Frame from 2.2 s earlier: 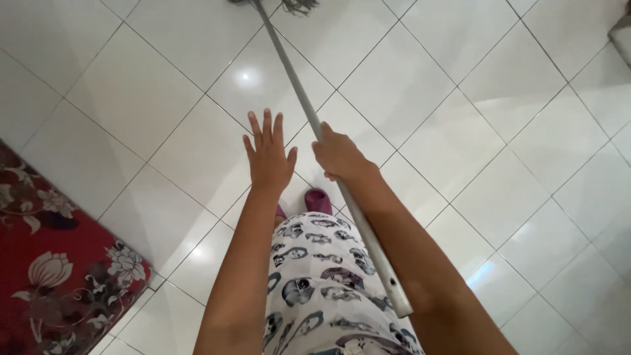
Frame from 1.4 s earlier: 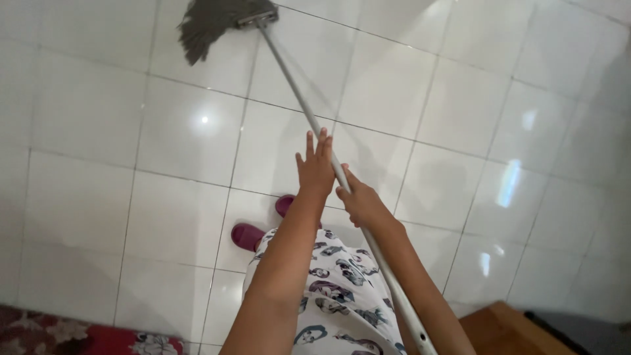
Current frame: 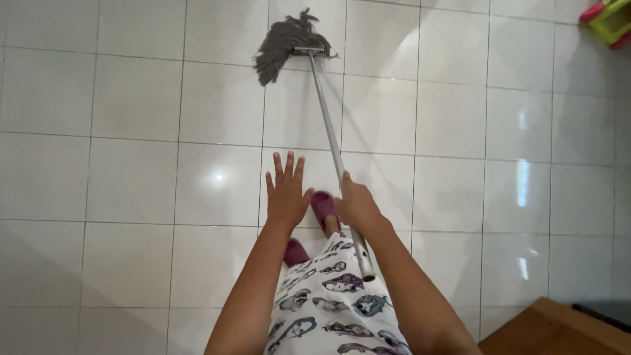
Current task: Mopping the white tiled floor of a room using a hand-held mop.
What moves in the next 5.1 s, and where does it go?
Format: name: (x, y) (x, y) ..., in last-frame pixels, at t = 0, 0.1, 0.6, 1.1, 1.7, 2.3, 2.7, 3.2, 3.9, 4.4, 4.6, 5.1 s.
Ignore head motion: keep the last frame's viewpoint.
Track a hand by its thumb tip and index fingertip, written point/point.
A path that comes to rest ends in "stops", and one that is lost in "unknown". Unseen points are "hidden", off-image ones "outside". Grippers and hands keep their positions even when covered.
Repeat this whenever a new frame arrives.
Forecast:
grey string mop with metal handle: (333, 144) (339, 137) (343, 75) (332, 32) (327, 69) (297, 67) (289, 84) (281, 44) (242, 31) (270, 61) (291, 78) (415, 113)
left hand: (312, 190)/(301, 156) (313, 185)/(301, 152) (323, 132)/(308, 100) (321, 119)/(301, 89) (315, 123)/(296, 94) (275, 140)/(252, 114) (279, 137)/(256, 111) (273, 134)/(249, 108) (253, 110)/(228, 80) (303, 115)/(291, 84) (331, 134)/(327, 103) (416, 171)/(423, 152)
right hand: (335, 200)/(350, 171) (347, 198)/(359, 170) (351, 122)/(358, 101) (346, 88)/(350, 64) (352, 122)/(351, 100) (331, 138)/(329, 105) (329, 150)/(324, 117) (308, 101)/(307, 73) (269, 83)/(271, 57) (321, 123)/(318, 99) (335, 134)/(332, 114) (427, 173)/(430, 158)

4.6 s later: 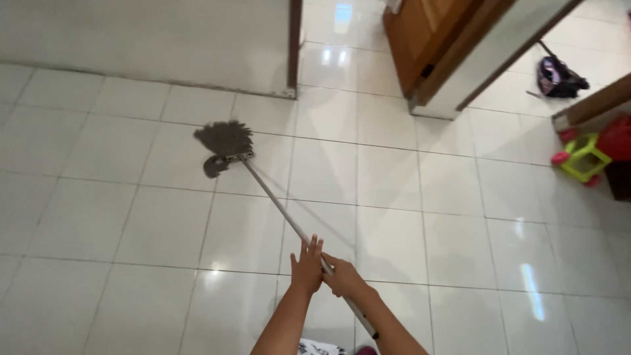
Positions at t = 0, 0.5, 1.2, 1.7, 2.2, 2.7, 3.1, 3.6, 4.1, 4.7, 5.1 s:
grey string mop with metal handle: (289, 218) (407, 250) (386, 219) (303, 178) (318, 189) (441, 204) (482, 225) (389, 213) (269, 219) (281, 210) (353, 197)
left hand: (324, 269)/(322, 239) (413, 312)/(420, 290) (387, 262)/(393, 256) (320, 216)/(322, 210) (342, 231)/(338, 215) (449, 252)/(452, 235) (474, 269)/(482, 258) (386, 250)/(392, 241) (301, 250)/(296, 248) (322, 245)/(318, 236) (378, 233)/(376, 219)
right hand: (324, 274)/(324, 252) (423, 319)/(427, 299) (391, 275)/(394, 266) (324, 230)/(324, 223) (355, 238)/(345, 226) (457, 263)/(459, 246) (490, 277)/(488, 258) (391, 265)/(395, 242) (297, 279)/(297, 253) (329, 258)/(324, 235) (386, 248)/(382, 227)

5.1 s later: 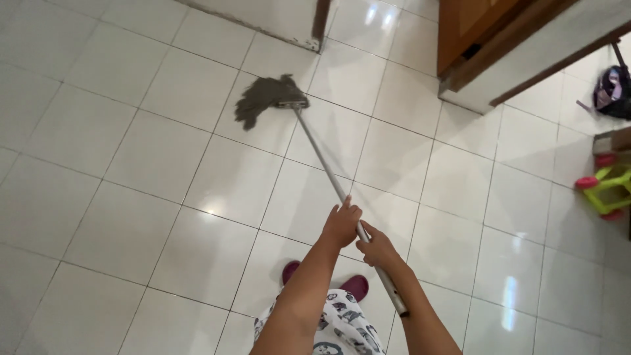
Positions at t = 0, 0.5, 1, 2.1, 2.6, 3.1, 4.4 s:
grey string mop with metal handle: (336, 184) (298, 192) (171, 247) (211, 215) (163, 255) outside outside
left hand: (354, 225)/(356, 211) (322, 224)/(320, 224) (223, 267)/(223, 266) (246, 244)/(247, 231) (205, 278)/(202, 267) outside/(106, 354) outside
right hand: (357, 244)/(359, 221) (318, 258)/(324, 227) (224, 301)/(221, 269) (254, 263)/(249, 240) (198, 307)/(198, 274) outside (12, 276)/(24, 266)

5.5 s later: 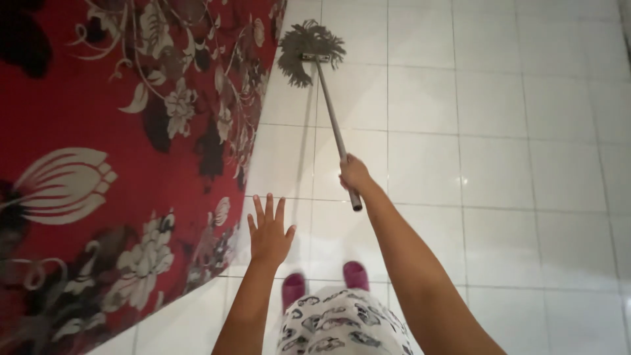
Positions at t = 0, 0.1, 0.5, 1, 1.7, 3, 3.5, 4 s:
grey string mop with metal handle: (331, 114) (335, 129) (330, 188) (349, 136) (337, 174) (290, 130) (285, 185) (331, 211)
left hand: (294, 227)/(282, 198) (292, 229)/(281, 200) (301, 240)/(295, 210) (305, 239)/(298, 204) (317, 244)/(308, 207) (245, 271)/(229, 237) (259, 266)/(250, 230) (349, 274)/(341, 243)
right hand: (339, 169)/(341, 161) (346, 186)/(348, 184) (348, 275)/(357, 256) (364, 195)/(368, 189) (351, 254)/(356, 240) (292, 174)/(295, 169) (301, 268)/(310, 250) (349, 301)/(353, 282)

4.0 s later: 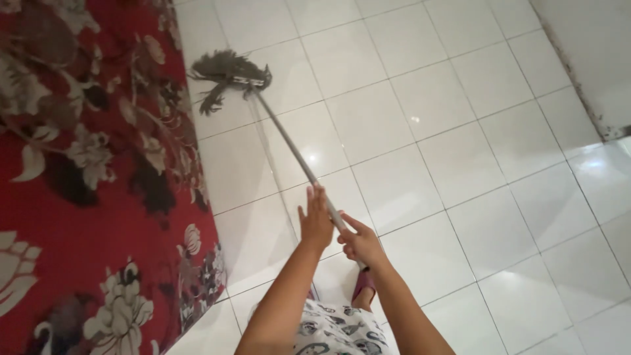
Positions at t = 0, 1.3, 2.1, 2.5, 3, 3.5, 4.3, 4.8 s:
grey string mop with metal handle: (299, 157) (276, 208) (311, 196) (406, 176) (428, 180) (336, 185) (295, 192) (407, 190)
left hand: (336, 209)/(320, 185) (332, 247)/(324, 257) (334, 235)/(330, 213) (412, 226)/(417, 203) (438, 220)/(437, 219) (359, 212)/(358, 212) (328, 215)/(326, 216) (418, 225)/(419, 222)
right hand: (341, 230)/(341, 215) (343, 305)/(332, 274) (340, 245)/(338, 228) (423, 228)/(425, 214) (438, 241)/(445, 220) (361, 244)/(359, 225) (334, 243)/(327, 217) (422, 251)/(427, 226)

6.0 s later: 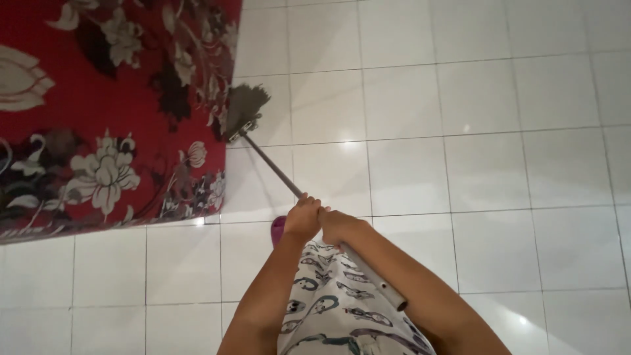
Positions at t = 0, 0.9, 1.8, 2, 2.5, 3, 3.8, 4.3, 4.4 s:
grey string mop with metal handle: (291, 185) (381, 204) (355, 229) (331, 241) (323, 247) (414, 256) (379, 255) (304, 279) (314, 279)
left hand: (326, 208)/(319, 208) (383, 245)/(395, 238) (365, 262)/(367, 254) (348, 270)/(346, 266) (341, 277)/(336, 258) (406, 293)/(413, 274) (383, 281)/(382, 271) (329, 299)/(322, 287) (335, 301)/(331, 286)
right hand: (333, 237)/(327, 210) (387, 256)/(384, 248) (357, 301)/(368, 287) (348, 308)/(353, 287) (362, 333)/(358, 292) outside/(431, 322) (400, 354)/(402, 309) outside/(344, 324) outside/(353, 323)

